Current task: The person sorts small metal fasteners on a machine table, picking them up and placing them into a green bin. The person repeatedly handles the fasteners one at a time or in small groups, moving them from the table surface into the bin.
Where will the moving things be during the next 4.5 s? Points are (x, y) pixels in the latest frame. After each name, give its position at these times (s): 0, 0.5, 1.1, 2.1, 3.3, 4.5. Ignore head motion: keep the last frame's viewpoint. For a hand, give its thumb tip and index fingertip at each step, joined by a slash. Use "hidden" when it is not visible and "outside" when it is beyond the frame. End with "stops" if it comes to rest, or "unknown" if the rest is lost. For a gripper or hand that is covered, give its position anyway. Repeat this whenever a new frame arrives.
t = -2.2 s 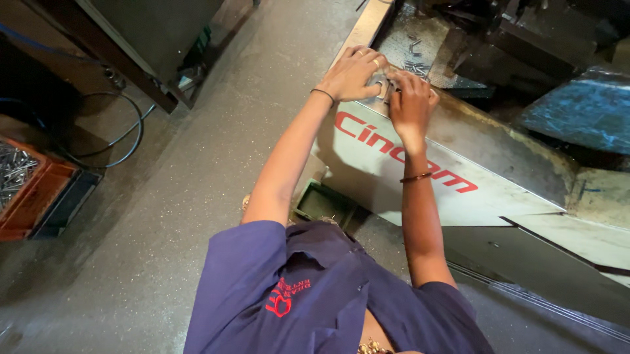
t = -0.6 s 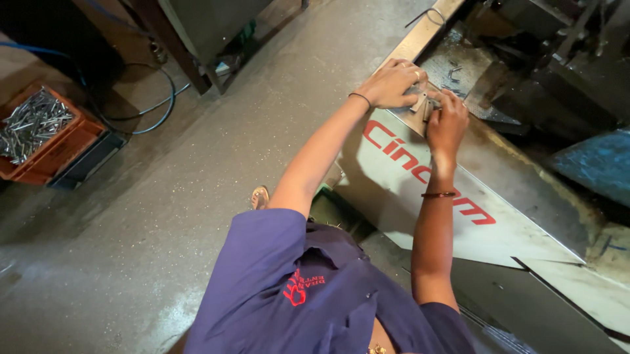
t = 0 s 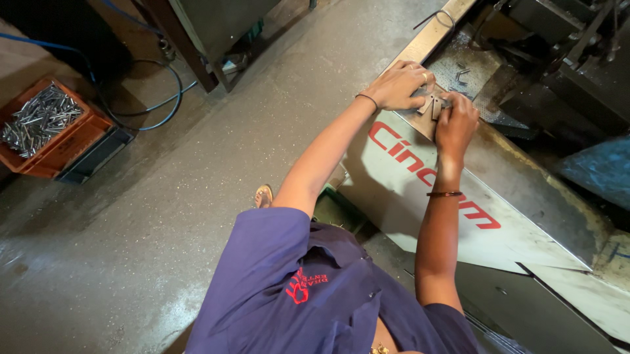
left hand: (420, 100)/(426, 88) (429, 114)/(441, 91) (430, 115)/(441, 90) (426, 112)/(434, 86) stops

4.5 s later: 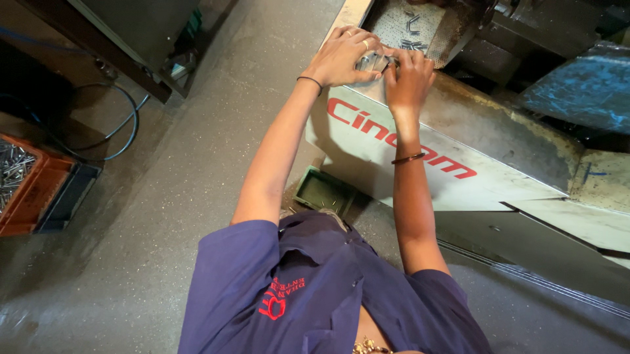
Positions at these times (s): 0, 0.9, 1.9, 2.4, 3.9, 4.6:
left hand: (378, 76)/(377, 53) (373, 72)/(380, 52) (373, 71)/(377, 53) (372, 70)/(377, 53) (365, 74)/(374, 53) (365, 73)/(373, 53)
right hand: (391, 65)/(394, 54) (386, 67)/(390, 54) (382, 70)/(387, 52) (382, 69)/(387, 52) (374, 72)/(383, 53) (375, 71)/(382, 53)

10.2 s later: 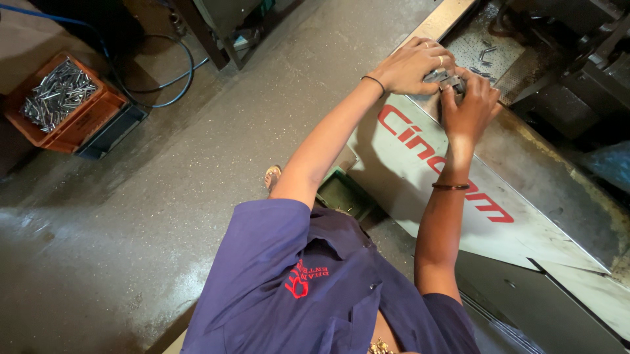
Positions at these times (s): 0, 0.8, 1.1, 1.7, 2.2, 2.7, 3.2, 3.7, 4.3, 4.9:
left hand: (434, 86)/(448, 72) (435, 87)/(450, 68) (436, 88)/(449, 70) (440, 91)/(453, 72) (451, 85)/(460, 61) (460, 76)/(465, 57) (458, 75)/(463, 57) (458, 74)/(463, 57) (457, 74)/(463, 56) (454, 74)/(457, 55)
right hand: (445, 87)/(458, 72) (445, 89)/(458, 73) (445, 88)/(458, 73) (447, 90)/(460, 75) (452, 82)/(473, 70) (463, 79)/(476, 68) (462, 79)/(475, 67) (462, 78)/(474, 67) (462, 77)/(475, 67) (456, 75)/(470, 64)

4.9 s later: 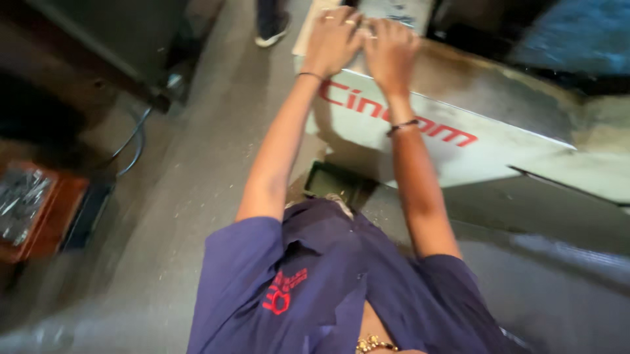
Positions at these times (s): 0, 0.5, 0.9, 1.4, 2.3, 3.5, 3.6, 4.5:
left hand: (363, 35)/(359, 16) (345, 41)/(341, 22) (342, 39)/(340, 21) stops
right hand: (365, 35)/(373, 19) (345, 41)/(350, 22) stops

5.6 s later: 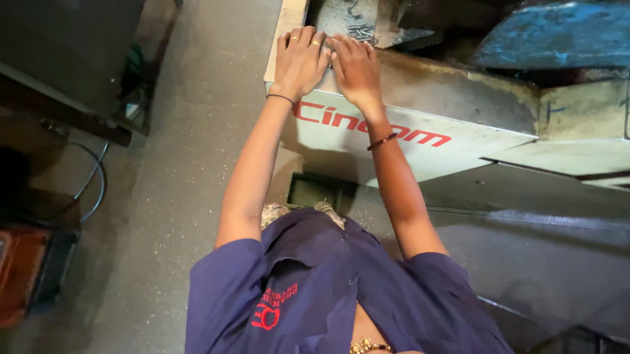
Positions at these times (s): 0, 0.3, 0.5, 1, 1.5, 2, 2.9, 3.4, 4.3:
left hand: (328, 52)/(322, 34) (340, 63)/(333, 40) (341, 70)/(339, 43) (341, 77)/(343, 46) (335, 77)/(337, 47) (329, 60)/(330, 32) (326, 63)/(317, 42) stops
right hand: (334, 57)/(330, 39) (345, 60)/(342, 42) (346, 57)/(346, 38) (345, 57)/(348, 45) (342, 55)/(345, 43) (337, 52)/(343, 35) (327, 61)/(328, 42) stops

